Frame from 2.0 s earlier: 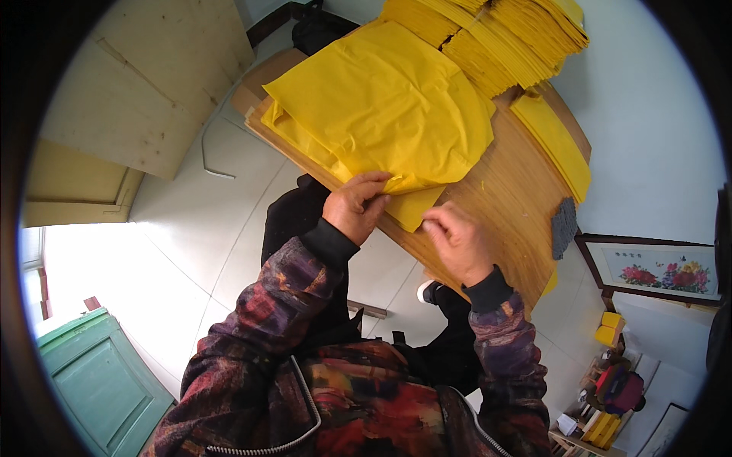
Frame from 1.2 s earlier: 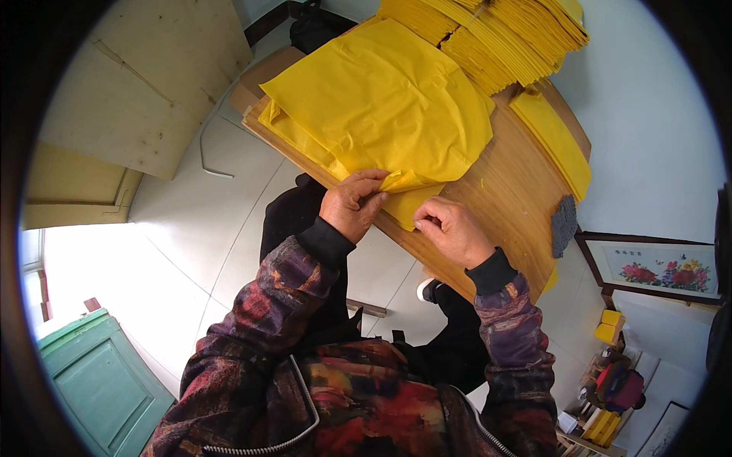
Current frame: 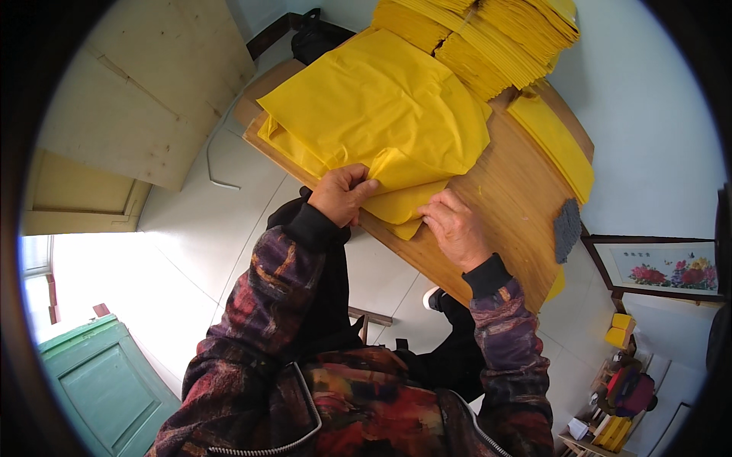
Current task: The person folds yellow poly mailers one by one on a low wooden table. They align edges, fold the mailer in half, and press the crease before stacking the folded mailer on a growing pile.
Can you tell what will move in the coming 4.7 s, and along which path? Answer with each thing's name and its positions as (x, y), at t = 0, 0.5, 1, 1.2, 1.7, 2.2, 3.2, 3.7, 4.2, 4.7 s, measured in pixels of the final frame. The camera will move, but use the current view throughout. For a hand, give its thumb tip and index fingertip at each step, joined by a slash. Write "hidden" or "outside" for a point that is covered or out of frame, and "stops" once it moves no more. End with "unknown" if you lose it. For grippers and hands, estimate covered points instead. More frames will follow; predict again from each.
left hand: (377, 182)/(376, 188) (370, 185)/(367, 193) (366, 181)/(363, 190) (373, 182)/(370, 190) (380, 180)/(378, 190) (381, 183)/(377, 193) (384, 189)/(383, 194) (390, 202)/(387, 197) (385, 194)/(386, 192) (383, 191)/(381, 195)
right hand: (425, 219)/(423, 211) (471, 215)/(476, 204) (545, 232)/(556, 230) (551, 233)/(560, 229) (424, 235)/(417, 225) (419, 236)/(418, 230) (424, 214)/(429, 211) (421, 195)/(426, 193) (419, 188)/(422, 184) (435, 204)/(432, 185)

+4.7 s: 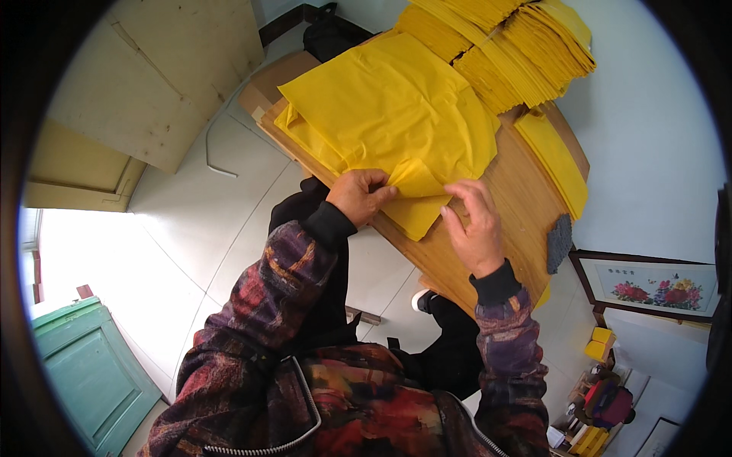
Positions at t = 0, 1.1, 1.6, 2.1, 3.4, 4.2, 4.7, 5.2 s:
left hand: (393, 191)/(390, 195) (393, 191)/(391, 194) (394, 191)/(389, 196) (394, 191)/(389, 196) (389, 202)/(393, 187) (388, 197)/(385, 189) (404, 188)/(404, 179) (386, 198)/(399, 164)
right hand: (444, 209)/(444, 190) (430, 229)/(430, 226) (431, 219)/(433, 216) (428, 219)/(430, 217) (443, 220)/(445, 211) (426, 217)/(452, 176) (439, 193)/(445, 168) (444, 184)/(453, 178)

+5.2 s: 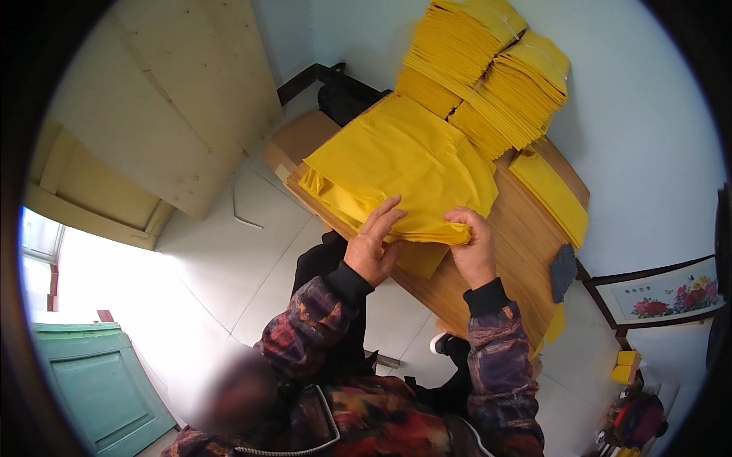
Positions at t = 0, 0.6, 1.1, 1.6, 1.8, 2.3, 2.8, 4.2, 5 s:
small bunch of yellow sheets: (400, 174) (467, 213) (506, 278) (500, 275) (493, 273) (495, 271) (486, 266) (483, 270) (471, 271)
flat stack of yellow sheets: (421, 259) (421, 259) (421, 259) (421, 259) (421, 259) (402, 175) (375, 170) (368, 159) (368, 159)
left hand: (395, 246)/(404, 216) (396, 231)/(420, 212) (437, 316)/(458, 304) (421, 300)/(432, 282) (348, 203)/(333, 183) (331, 180)/(306, 166) (298, 158)/(284, 161) (418, 319)/(449, 302) (412, 311)/(444, 304)
right hand: (445, 231)/(452, 224) (515, 267)/(527, 264) (518, 349)/(520, 345) (505, 350)/(509, 347) (504, 351)/(509, 350) (502, 351)/(507, 349) (497, 348)/(502, 345) (499, 345)/(497, 340) (526, 298)/(533, 292)

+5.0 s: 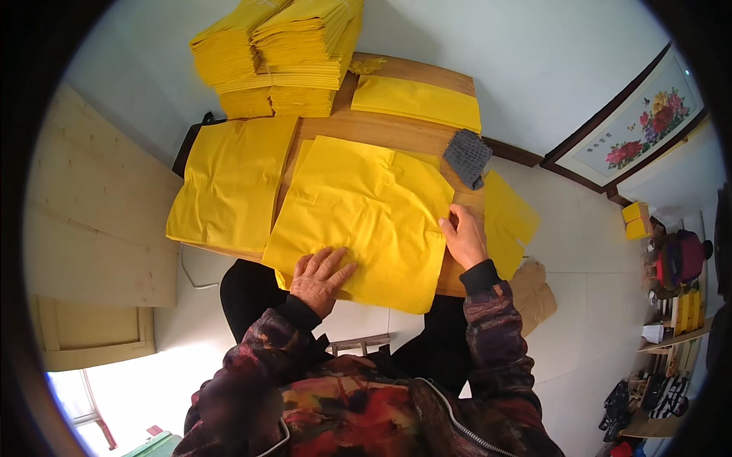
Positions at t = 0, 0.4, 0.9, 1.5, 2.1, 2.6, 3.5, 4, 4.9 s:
left hand: (329, 287)/(351, 266) (333, 286)/(354, 265) (332, 288)/(354, 266) (334, 290)/(352, 274) (301, 286)/(307, 260) (312, 286)/(317, 280) (275, 262)/(295, 264) (286, 264)/(281, 262) (282, 263)/(283, 262)
right hand: (445, 215)/(452, 204) (438, 185)/(437, 173) (443, 183)/(441, 172) (432, 178)/(431, 160) (405, 301)/(408, 272) (347, 287)/(334, 268) (355, 283)/(351, 275) (396, 287)/(391, 276) (426, 289)/(427, 291)

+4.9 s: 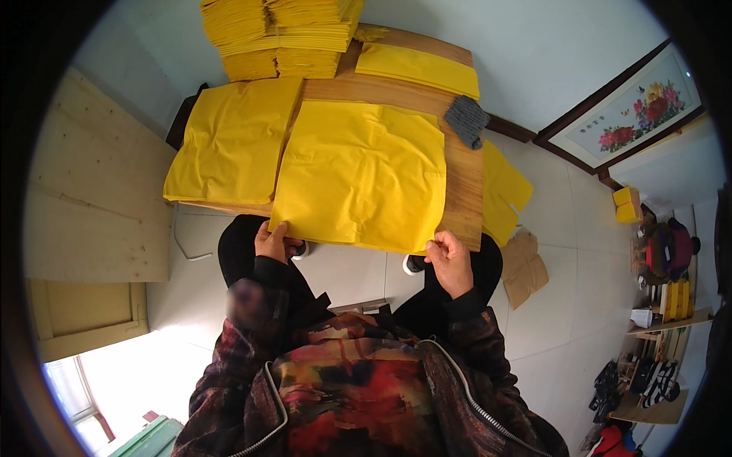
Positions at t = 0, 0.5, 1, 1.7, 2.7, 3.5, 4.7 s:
left hand: (282, 220)/(283, 219) (278, 219)/(274, 217) (275, 221)/(272, 221) (279, 221)/(275, 224) (284, 220)/(274, 214) (316, 231)/(322, 222) (368, 248)/(358, 229)
right hand: (428, 242)/(430, 245) (433, 248)/(435, 252) (430, 242)/(431, 250) (432, 242)/(436, 243) (383, 240)/(375, 227) (387, 233)/(382, 227) (415, 193)/(414, 188)

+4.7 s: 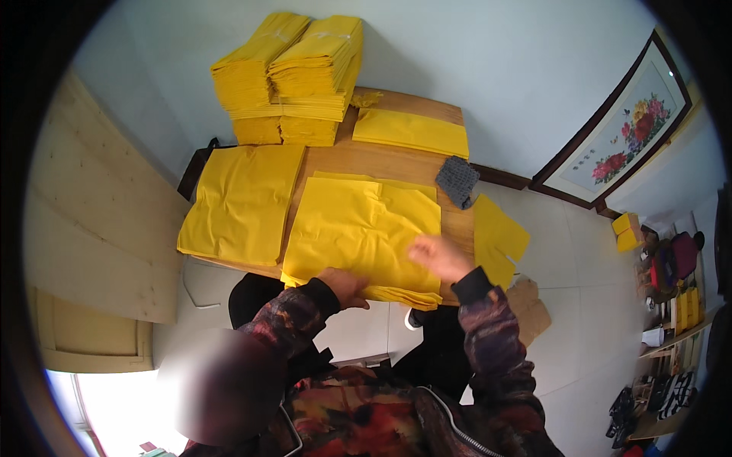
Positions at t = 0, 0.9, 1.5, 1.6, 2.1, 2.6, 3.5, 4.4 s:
left hand: (368, 307)/(358, 289) (366, 313)/(358, 294) (368, 313)/(361, 293) (369, 312)/(362, 294) (367, 312)/(365, 289) (373, 305)/(374, 281) (366, 300)/(359, 283) (356, 297)/(353, 283)
right hand: (410, 255)/(409, 250) (433, 205)/(431, 193) (387, 240)/(384, 212) (381, 242)/(376, 214) (394, 307)/(392, 282) (384, 286)/(383, 284) (377, 275)/(378, 272) (377, 296)/(382, 278)

